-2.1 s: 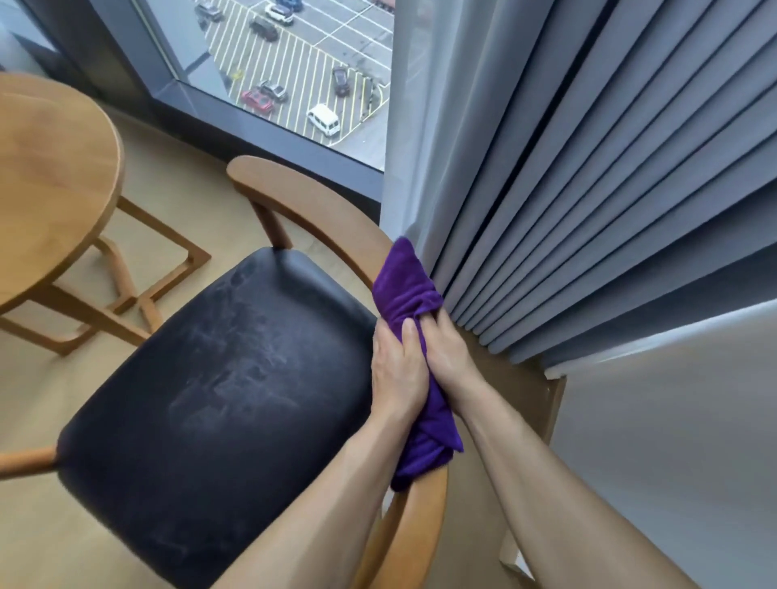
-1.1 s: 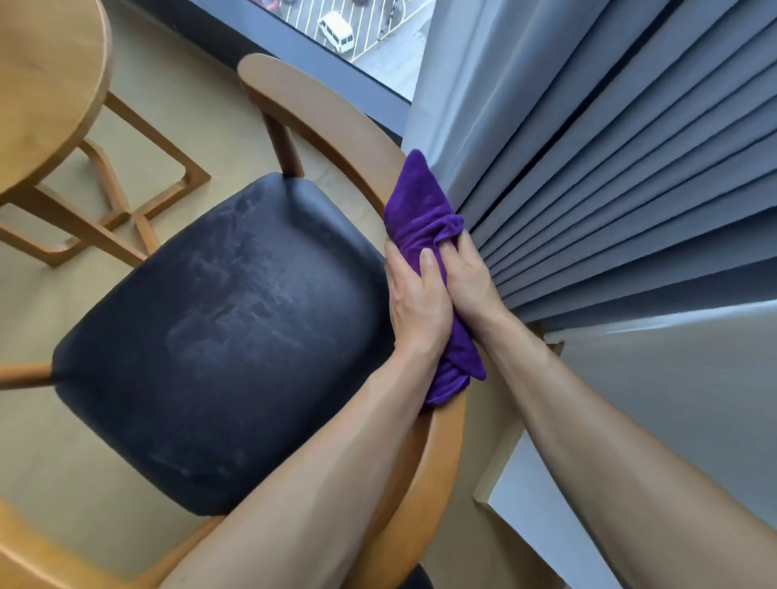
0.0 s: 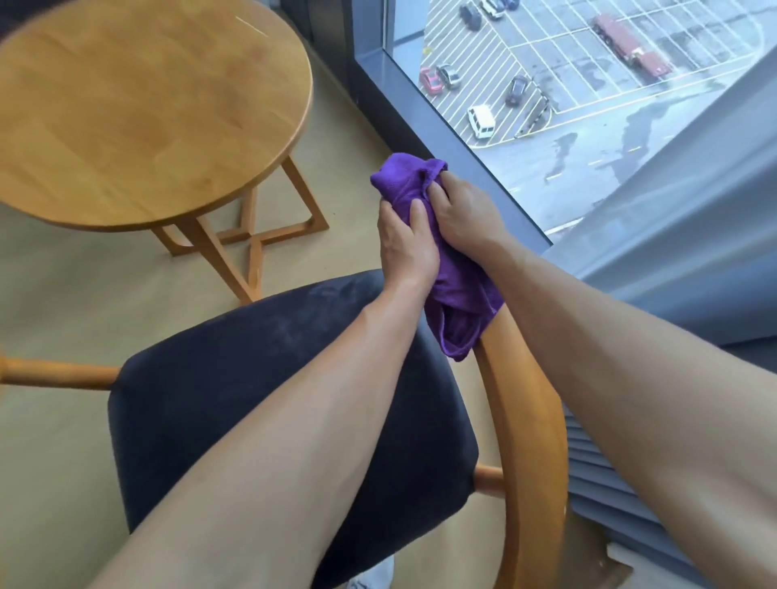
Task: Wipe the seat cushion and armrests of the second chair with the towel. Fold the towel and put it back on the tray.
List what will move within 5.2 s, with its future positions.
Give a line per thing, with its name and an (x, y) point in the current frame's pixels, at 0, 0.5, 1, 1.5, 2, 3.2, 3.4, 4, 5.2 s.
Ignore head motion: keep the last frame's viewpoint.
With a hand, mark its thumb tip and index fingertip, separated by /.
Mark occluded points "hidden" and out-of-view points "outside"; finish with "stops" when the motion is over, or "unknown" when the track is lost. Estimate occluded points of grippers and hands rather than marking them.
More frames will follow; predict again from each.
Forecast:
purple towel: (439, 249) (490, 320) (526, 521) (516, 487) hidden hidden hidden hidden (196, 433)
left hand: (413, 198)/(391, 198) (478, 288)/(432, 270) (524, 516)/(520, 479) (485, 492)/(531, 403) unknown
right hand: (432, 183)/(437, 202) (499, 276)/(493, 278) (552, 504)/(544, 470) (591, 492)/(664, 421) unknown

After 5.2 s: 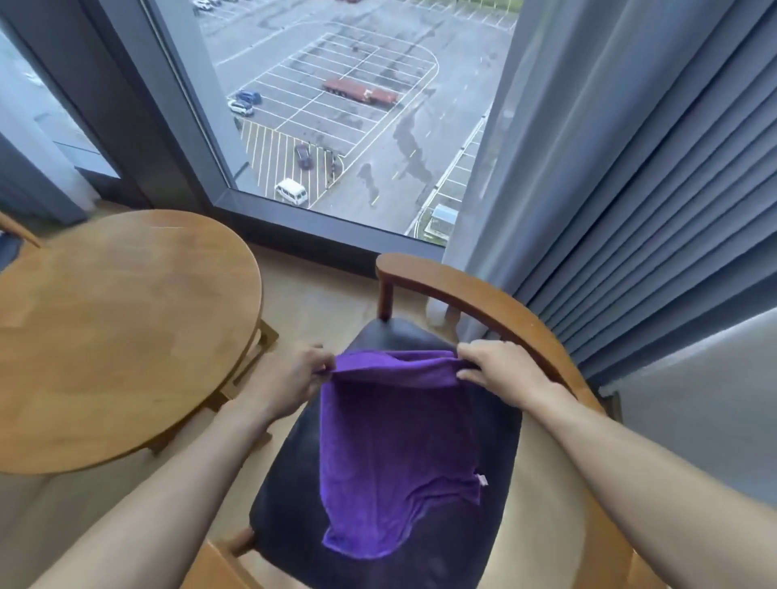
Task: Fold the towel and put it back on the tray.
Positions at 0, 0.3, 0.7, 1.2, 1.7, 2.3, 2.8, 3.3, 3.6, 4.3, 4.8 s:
purple towel: (397, 446) (399, 440) (404, 445) (401, 413) (423, 330) (403, 457) (401, 418) (399, 416) (402, 395) (395, 339) (183, 21)
left hand: (330, 371)/(329, 375) (342, 503)/(342, 508) (353, 385)/(355, 367) (354, 343)/(346, 344) (345, 334)/(338, 330) (338, 503)/(334, 494) (353, 475)/(359, 448) (339, 450)/(345, 448) (331, 375)/(338, 375) (367, 306)/(389, 270) outside
right hand: (456, 374)/(471, 366) (473, 486)/(474, 476) (444, 382)/(439, 360) (444, 338)/(453, 339) (493, 320)/(505, 328) (478, 494)/(483, 491) (448, 473)/(440, 442) (458, 453)/(450, 447) (465, 385)/(458, 388) (424, 335)/(402, 315) outside

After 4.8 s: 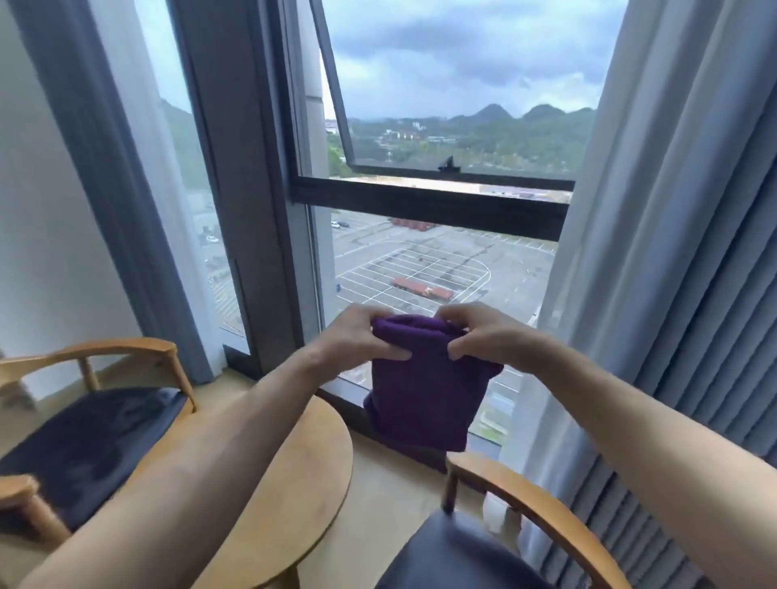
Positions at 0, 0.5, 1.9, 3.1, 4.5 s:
purple towel: (425, 383) (19, 444) hidden hidden hidden
left hand: (404, 360)/(404, 342) outside unknown
right hand: (453, 355)/(442, 347) outside unknown

